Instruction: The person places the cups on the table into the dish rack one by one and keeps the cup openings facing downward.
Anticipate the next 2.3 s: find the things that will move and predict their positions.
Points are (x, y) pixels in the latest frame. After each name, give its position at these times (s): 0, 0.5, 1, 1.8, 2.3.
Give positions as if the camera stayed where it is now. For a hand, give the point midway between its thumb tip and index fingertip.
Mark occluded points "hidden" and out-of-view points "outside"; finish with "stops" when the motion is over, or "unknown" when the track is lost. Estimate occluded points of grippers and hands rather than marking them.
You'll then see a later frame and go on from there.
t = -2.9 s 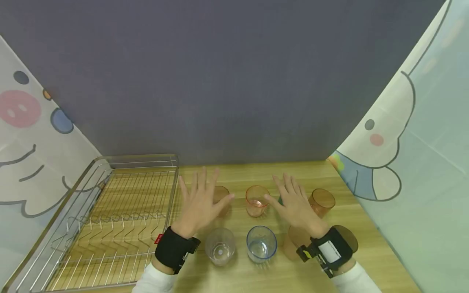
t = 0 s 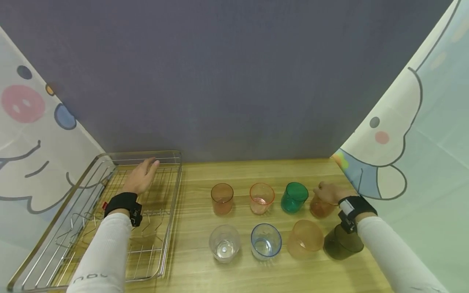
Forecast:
translucent amber-brown cup: hidden (326, 203) (320, 188) (300, 167) (285, 163)
left hand: (150, 161) (153, 161) (161, 149) (202, 140) unknown

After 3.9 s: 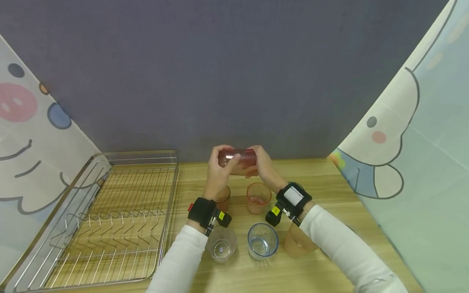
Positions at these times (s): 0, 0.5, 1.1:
translucent amber-brown cup: (237, 161) (239, 162) (224, 160)
left hand: (234, 152) (231, 149) (215, 146)
right hand: (249, 150) (246, 148) (255, 143)

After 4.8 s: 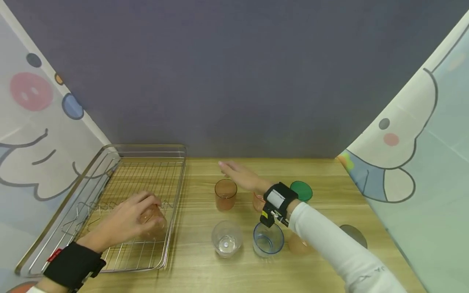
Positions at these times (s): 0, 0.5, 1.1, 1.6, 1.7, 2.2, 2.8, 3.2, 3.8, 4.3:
translucent amber-brown cup: (152, 221) (150, 224) (145, 222) (146, 239) (147, 241) (149, 248) (148, 249) (144, 247) stops
left hand: (157, 218) (155, 220) (152, 223) (155, 238) (157, 239) (158, 242) (158, 234) (148, 215) (159, 177) (172, 160)
right hand: (217, 165) (189, 189) (171, 213) (165, 225) (164, 227) (162, 228) (165, 226) (169, 219) (199, 185) (226, 166)

